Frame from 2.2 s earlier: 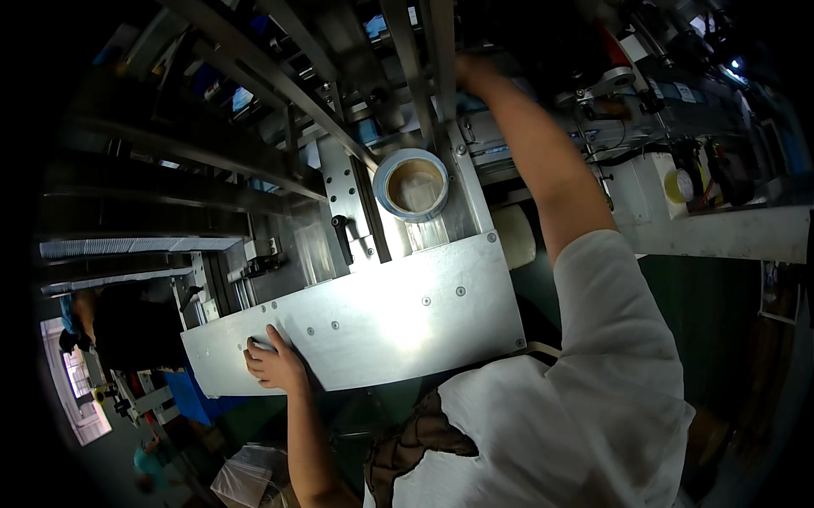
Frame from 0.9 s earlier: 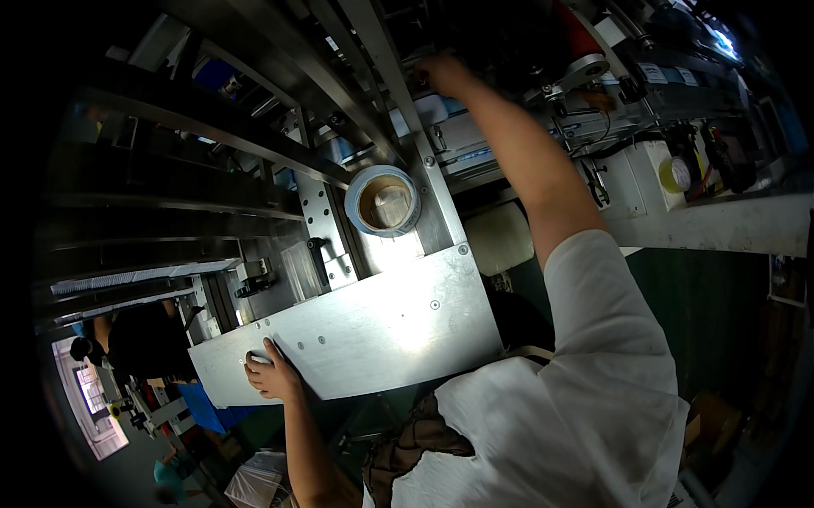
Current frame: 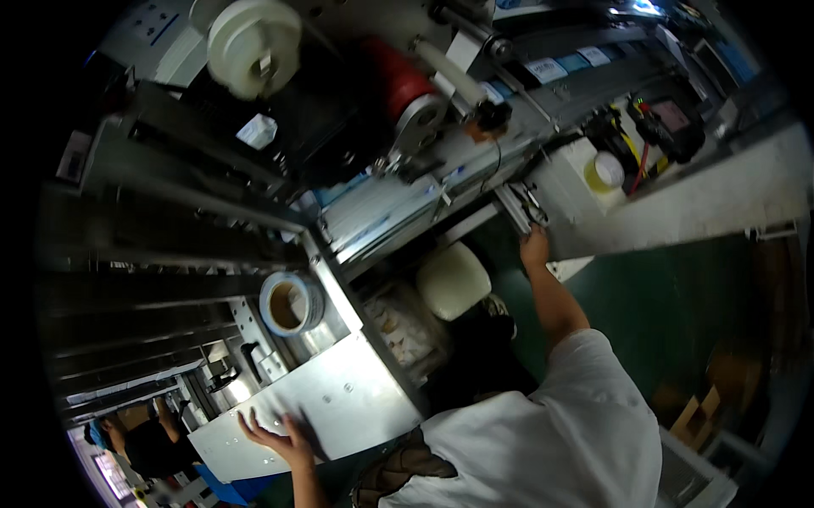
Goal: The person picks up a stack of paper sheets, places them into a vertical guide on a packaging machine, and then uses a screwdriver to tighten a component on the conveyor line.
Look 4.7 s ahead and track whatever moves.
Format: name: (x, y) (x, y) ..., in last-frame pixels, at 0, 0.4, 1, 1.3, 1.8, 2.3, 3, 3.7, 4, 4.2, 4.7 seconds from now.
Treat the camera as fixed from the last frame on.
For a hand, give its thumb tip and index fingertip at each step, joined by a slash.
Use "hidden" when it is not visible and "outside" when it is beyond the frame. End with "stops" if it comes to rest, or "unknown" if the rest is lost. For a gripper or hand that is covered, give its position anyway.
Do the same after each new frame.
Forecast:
thin metal screwdriver tool: hidden hidden hidden hidden (528, 257) (318, 256) (316, 207) (316, 202) (317, 204) (310, 209) (316, 205)
left hand: (283, 417)/(251, 411) (365, 386)/(315, 378) (516, 262)/(510, 248) (533, 231)/(524, 219) (541, 250)/(531, 253) (363, 285)/(356, 295) (342, 214)/(341, 224) (350, 209)/(346, 224) (351, 212)/(347, 229) (344, 214)/(340, 230) (339, 212)/(341, 229)
right hand: (528, 237)/(530, 227) (531, 218)/(531, 212) (542, 227)/(539, 222) (543, 230)/(541, 228) (539, 264)/(534, 260) (371, 222)/(362, 211) (308, 162)/(308, 159) stops

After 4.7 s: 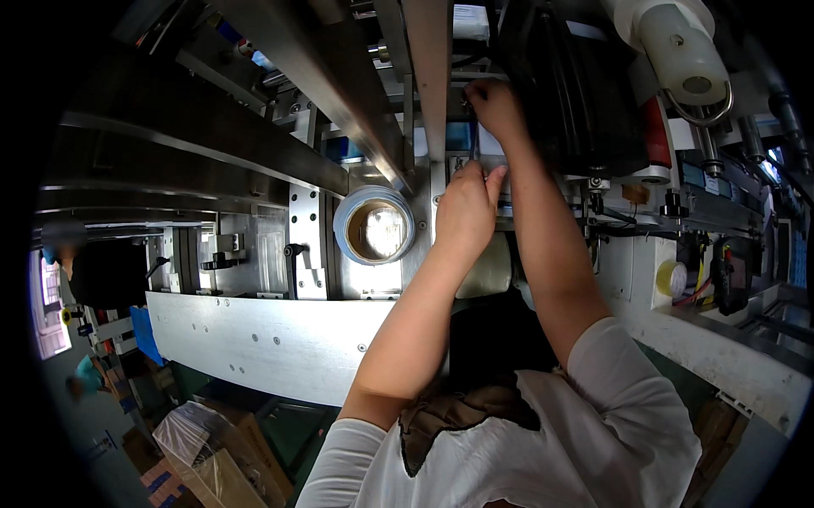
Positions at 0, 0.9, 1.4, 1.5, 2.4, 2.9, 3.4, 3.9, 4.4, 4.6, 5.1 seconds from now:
thin metal screwdriver tool: (473, 142) (469, 143) (477, 142) (478, 142) (493, 151) (472, 143) (481, 145) (465, 140) (487, 143) (476, 143) (491, 146)
left hand: (498, 169)/(479, 182) (506, 168)/(481, 185) (505, 165)/(483, 183) (506, 164)/(485, 183) (508, 164)/(491, 190) (482, 162)/(474, 178) (493, 162)/(483, 178) (484, 157)/(477, 172) (498, 161)/(487, 177) stops

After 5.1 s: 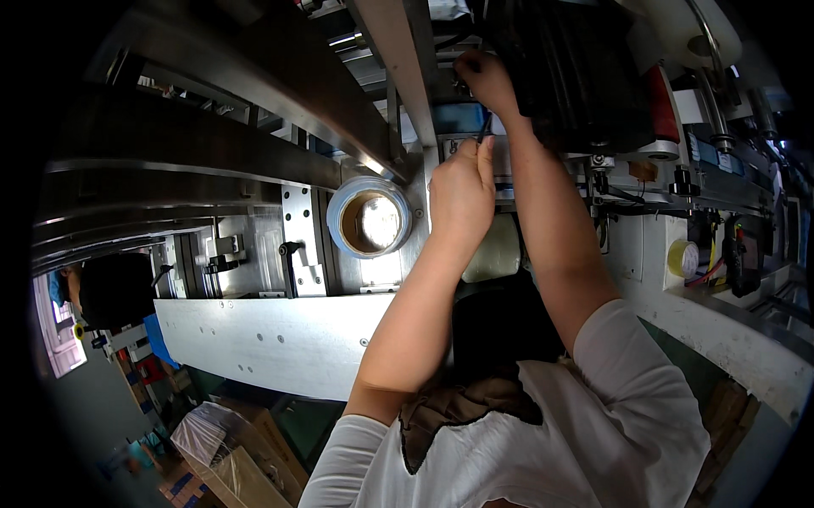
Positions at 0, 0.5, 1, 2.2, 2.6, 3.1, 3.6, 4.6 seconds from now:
thin metal screwdriver tool: (485, 127) (458, 121) (452, 120) (451, 126) (478, 130) (495, 174) stops
left hand: (487, 142)/(480, 162) (472, 139)/(468, 159) (458, 136)/(455, 162) (469, 141)/(458, 166) (497, 154)/(482, 177) (511, 210)/(499, 223) stops

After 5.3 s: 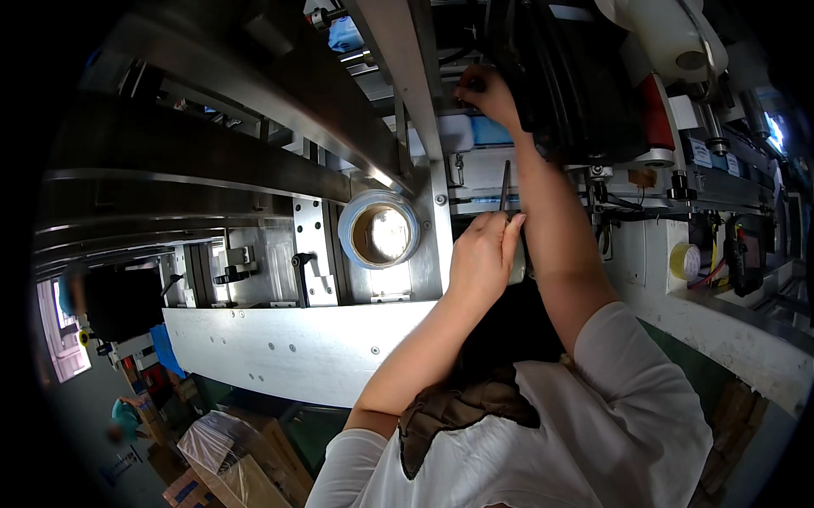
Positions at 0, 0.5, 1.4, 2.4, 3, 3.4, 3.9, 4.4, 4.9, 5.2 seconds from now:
thin metal screwdriver tool: (505, 187) (505, 188) (504, 185) (504, 185) (503, 184) (501, 182) (461, 143) (467, 131) (493, 139) (470, 133)
left hand: (518, 221)/(504, 235) (516, 218)/(503, 235) (517, 216)/(504, 234) (518, 218)/(506, 231) (516, 214)/(504, 232) (514, 212)/(504, 228) (483, 164)/(477, 186) (490, 154)/(483, 173) (510, 160)/(498, 180) (489, 156)/(479, 177)
right hand: (455, 91)/(462, 86) (462, 99)/(463, 86) (471, 109)/(464, 81) (469, 107)/(462, 73) (459, 91)/(464, 81) (463, 94)/(466, 84) (456, 78)/(458, 70) stops

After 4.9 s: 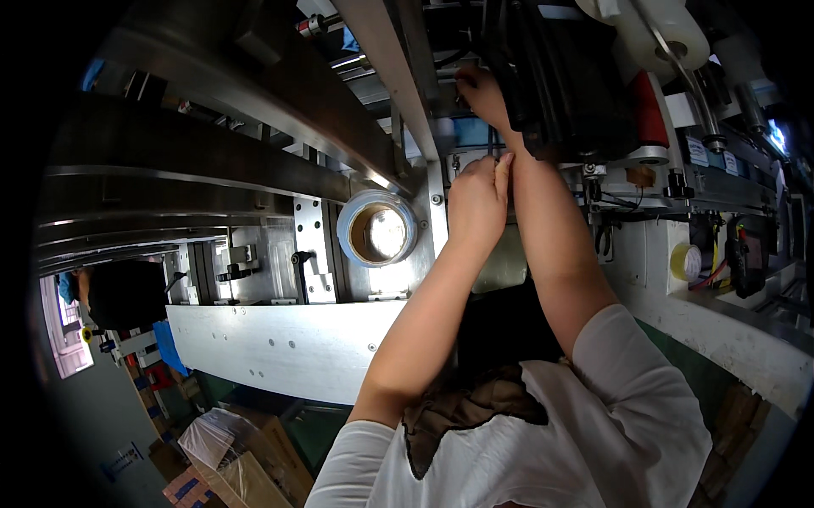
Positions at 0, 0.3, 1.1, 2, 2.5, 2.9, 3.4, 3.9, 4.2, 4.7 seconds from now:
thin metal screwdriver tool: (490, 140) (468, 133) (451, 131) (477, 137) (460, 121) (461, 129) (483, 133) (481, 179) (457, 139) (465, 130)
black adjustment knob: (468, 81) (468, 80) (468, 83) (468, 82) (466, 83) (467, 82) (463, 92) (461, 98) (461, 90) (461, 89)
left hand: (507, 160)/(496, 180) (486, 156)/(477, 177) (470, 149)/(463, 171) (494, 156)/(484, 181) (479, 137)/(469, 161) (481, 143)/(470, 167) (498, 140)/(483, 162) (492, 211)/(478, 231) (479, 164)/(465, 184) (474, 142)/(464, 164)
right hand: (458, 81)/(457, 73) (461, 78)/(460, 69) (462, 80)/(460, 71) (461, 80)/(462, 71) (460, 80)/(461, 71) (463, 80)/(461, 72) (461, 86)/(455, 77) (458, 103)/(458, 82) (463, 94)/(453, 85) (462, 92)/(455, 83)

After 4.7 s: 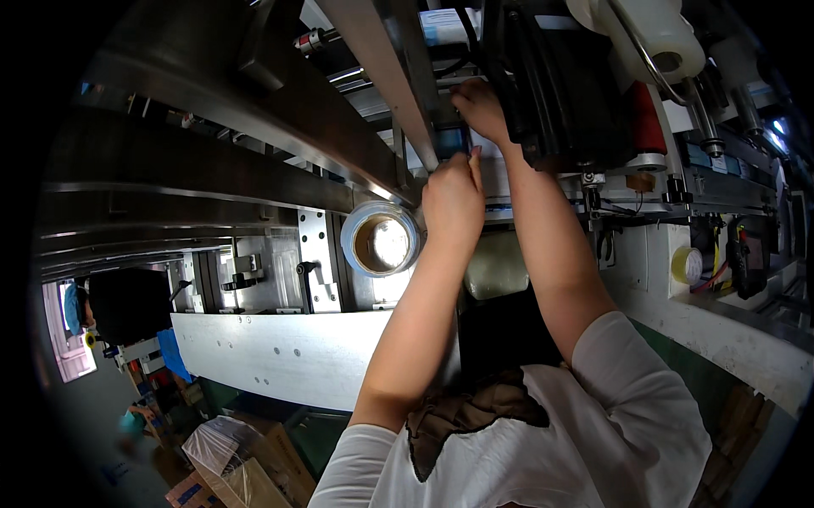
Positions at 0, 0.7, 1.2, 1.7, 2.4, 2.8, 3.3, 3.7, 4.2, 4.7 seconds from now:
thin metal screwdriver tool: (466, 140) (475, 155) (451, 158) (449, 147) (471, 147) (449, 145) (486, 146) (458, 146) (461, 147) (440, 147)
left hand: (474, 152)/(465, 174) (470, 177)/(477, 198) (479, 174)/(477, 198) (475, 161)/(470, 189) (493, 166)/(482, 186) (480, 162)/(471, 178) (504, 164)/(491, 186) (486, 168)/(473, 186) (486, 170)/(473, 188) (467, 164)/(456, 183)

